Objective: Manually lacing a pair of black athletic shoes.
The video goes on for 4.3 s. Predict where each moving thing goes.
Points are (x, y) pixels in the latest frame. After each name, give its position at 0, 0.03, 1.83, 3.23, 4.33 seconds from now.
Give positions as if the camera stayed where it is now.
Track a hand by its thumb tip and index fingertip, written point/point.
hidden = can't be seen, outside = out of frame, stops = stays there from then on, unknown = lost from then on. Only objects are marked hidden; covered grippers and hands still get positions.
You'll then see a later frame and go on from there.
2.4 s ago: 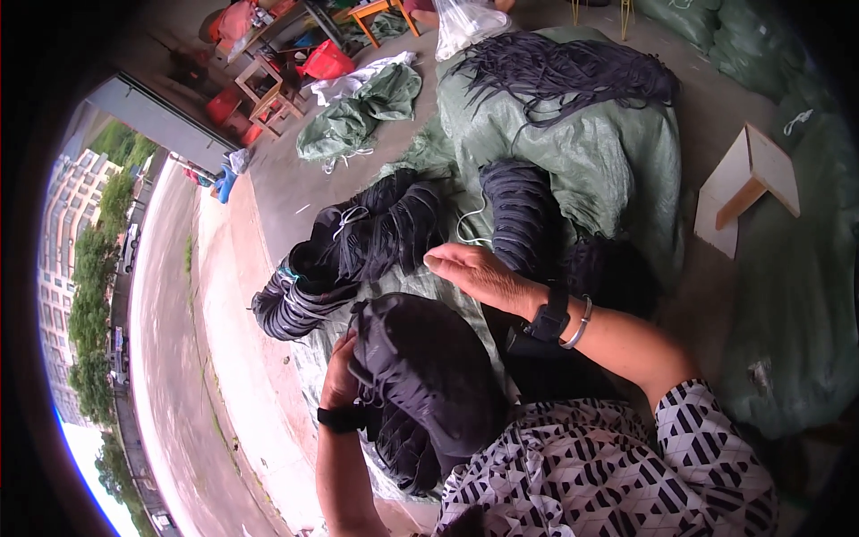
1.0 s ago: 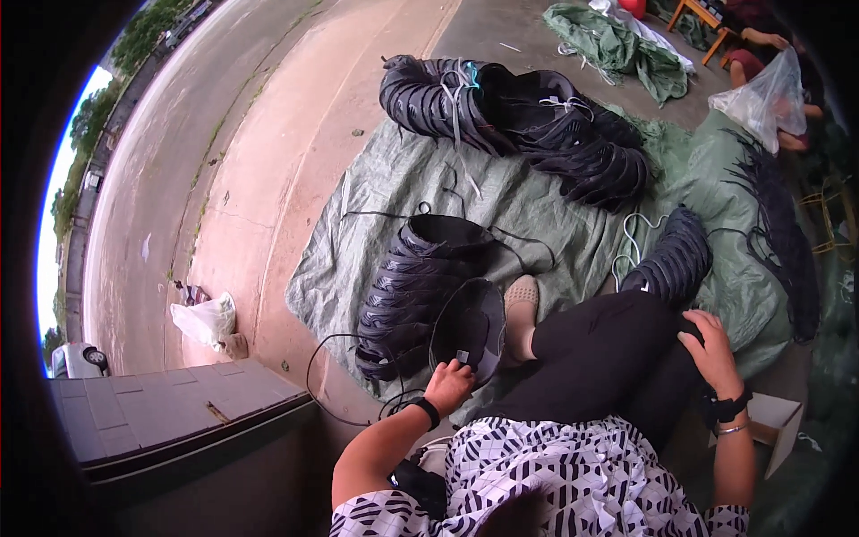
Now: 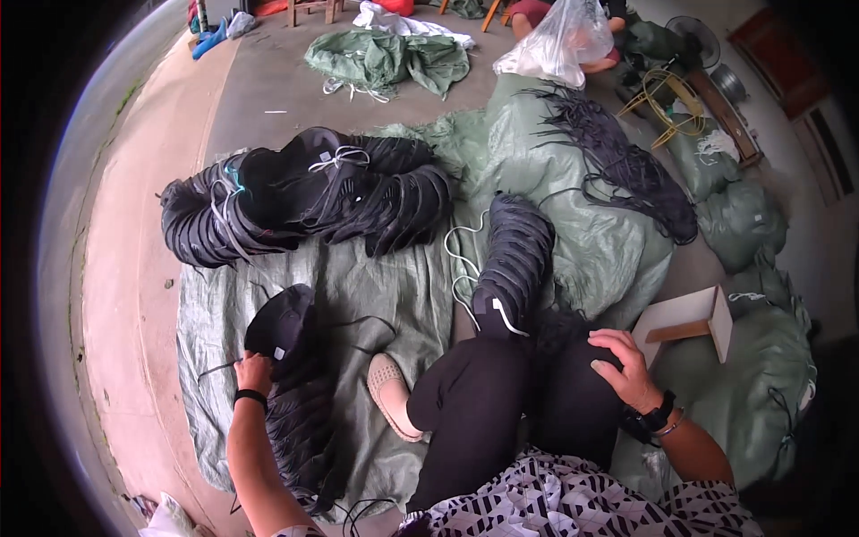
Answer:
black laced shoe upper: (282, 329) (278, 326) (294, 345) stops
black athletic shoe upper: (498, 310) (498, 310) (502, 318) (475, 443) (526, 447)
left hand: (272, 373)/(269, 363) (272, 374)/(267, 363) (487, 470)/(420, 418) (406, 474)/(440, 428) (529, 426)/(498, 365)
right hand: (595, 364)/(595, 343) (596, 364)/(595, 342) (520, 312)/(525, 304) (499, 399)/(480, 397) (532, 393)/(521, 364)

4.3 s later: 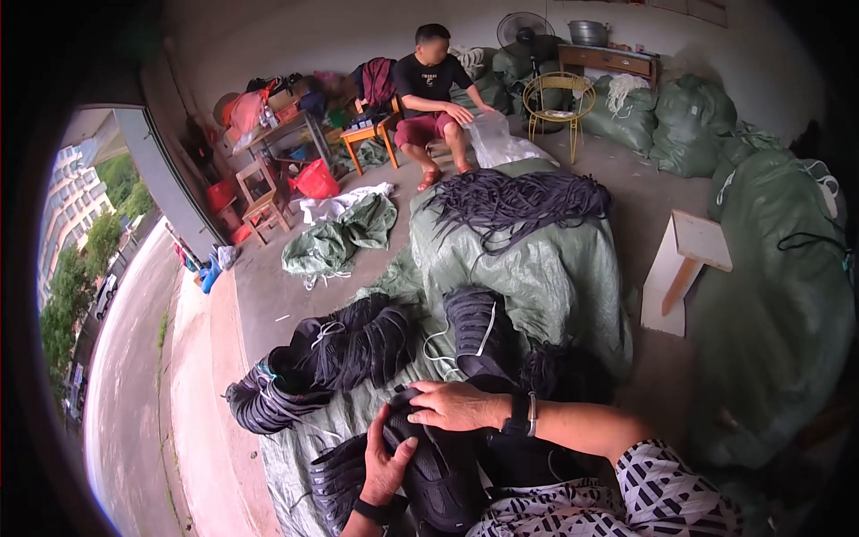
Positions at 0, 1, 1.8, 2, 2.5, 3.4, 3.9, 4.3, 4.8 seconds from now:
black athletic shoe upper: (432, 460) (442, 457) (427, 429) (428, 427) (429, 422) (425, 439) stops
flat black shoelace: hidden hidden hidden hidden (548, 386) (472, 427) (525, 358) (507, 423) (486, 478)
left hand: (416, 442)/(389, 409) (423, 440)/(402, 408) (468, 468)/(417, 427) unknown
right hand: (414, 419)/(416, 405) (456, 423)/(447, 407) (443, 412)/(427, 402) (526, 326)/(525, 330) (542, 381)/(546, 391) (489, 353)/(469, 352) (648, 149)/(627, 147) (576, 316)/(574, 297) (505, 476)/(503, 471)

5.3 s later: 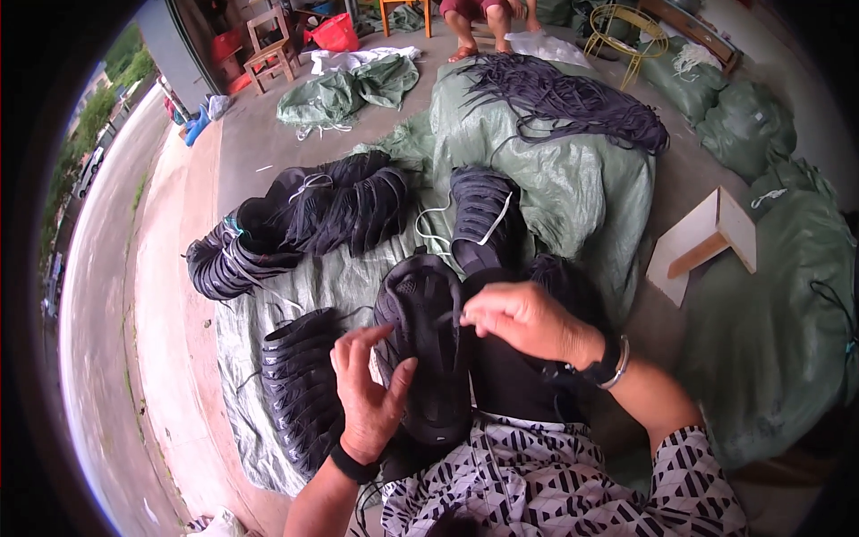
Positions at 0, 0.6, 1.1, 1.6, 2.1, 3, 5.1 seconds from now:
flat black shoelace: (456, 320) (441, 291) (459, 376) (454, 365) (446, 369) (437, 375) (440, 378)
left hand: (418, 365)/(390, 335) (424, 362)/(377, 301) (428, 376)/(386, 317) (429, 378)/(398, 328) (423, 371)/(391, 328) (420, 382)/(423, 367) unknown
right hand: (470, 321)/(468, 321) (450, 294)/(442, 294) (471, 374)/(476, 370) (464, 360)/(467, 358) (452, 369)/(453, 369) (452, 377)/(450, 372) (764, 235)/(762, 227)

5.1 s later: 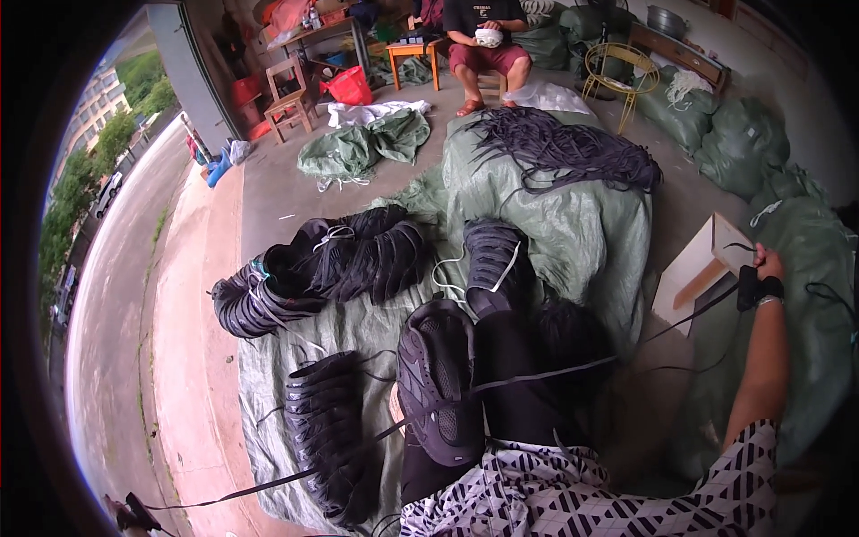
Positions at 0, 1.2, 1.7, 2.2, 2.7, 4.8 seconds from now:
flat black shoelace: (456, 397) (482, 402) (474, 406) (476, 398) (477, 400) (470, 406)
right hand: (760, 251)/(758, 244) (494, 398)/(495, 394) (487, 410)/(490, 409) (485, 403)/(489, 402) (483, 406)/(490, 405) (476, 407)/(481, 414)

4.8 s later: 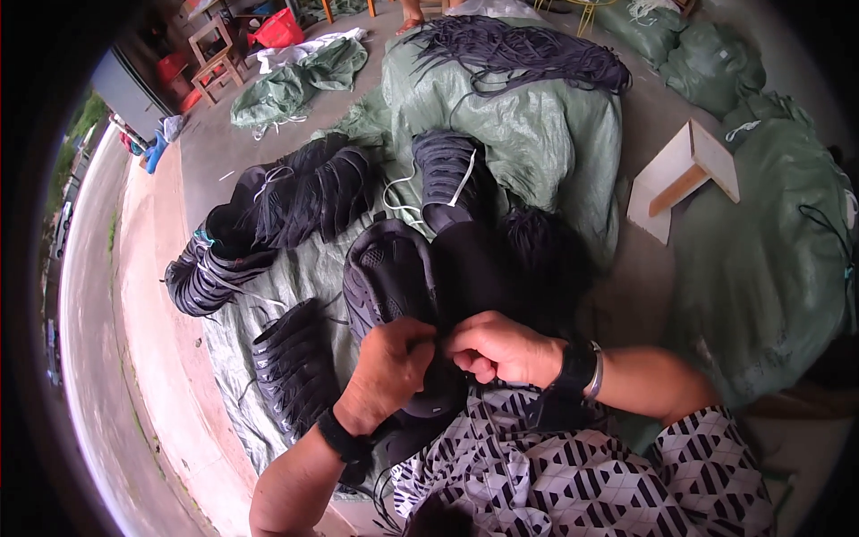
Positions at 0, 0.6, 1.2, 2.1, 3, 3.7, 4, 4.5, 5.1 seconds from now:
left hand: (426, 348)/(433, 338) (339, 296)/(373, 325) (427, 336)/(427, 327) (426, 334)/(424, 336) (430, 340)/(423, 333) (426, 345)/(429, 337) (418, 347)/(422, 336) (422, 341)/(432, 334) (424, 346)/(430, 331)

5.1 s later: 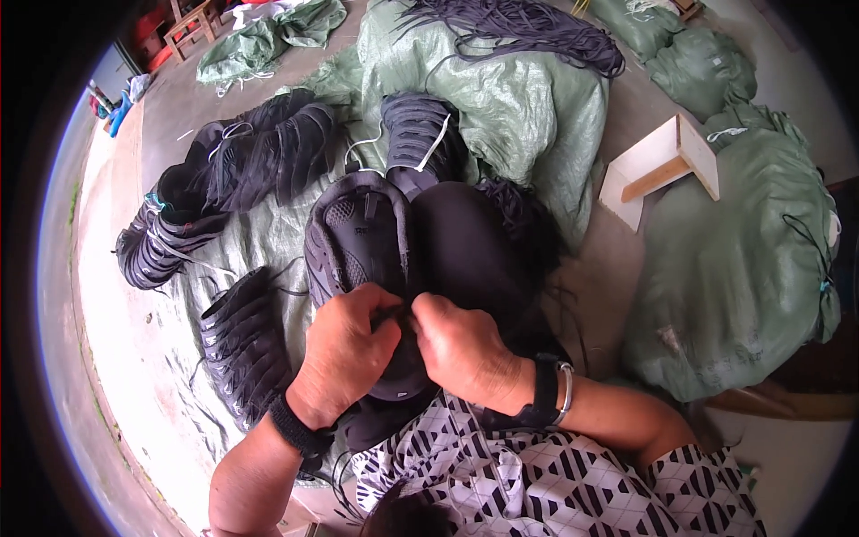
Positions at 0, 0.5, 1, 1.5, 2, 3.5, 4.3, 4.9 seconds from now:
flat black shoelace: (405, 314) (404, 317) (405, 323) (399, 291) (411, 308) (405, 266) (387, 325) (389, 309)
left hand: (389, 326)/(396, 308) (396, 329)/(394, 312) (390, 336)/(395, 316) (375, 245)/(394, 262) (400, 302)/(388, 309) (384, 269)/(374, 276) (338, 336)/(346, 341) (369, 335)/(365, 340)
right hand: (419, 324)/(425, 318) (428, 335)/(423, 322) (412, 319)/(412, 333) (431, 323)/(417, 300) (427, 324)/(412, 302) (443, 238)/(448, 263) (451, 346)/(455, 343) (360, 264)/(364, 270)

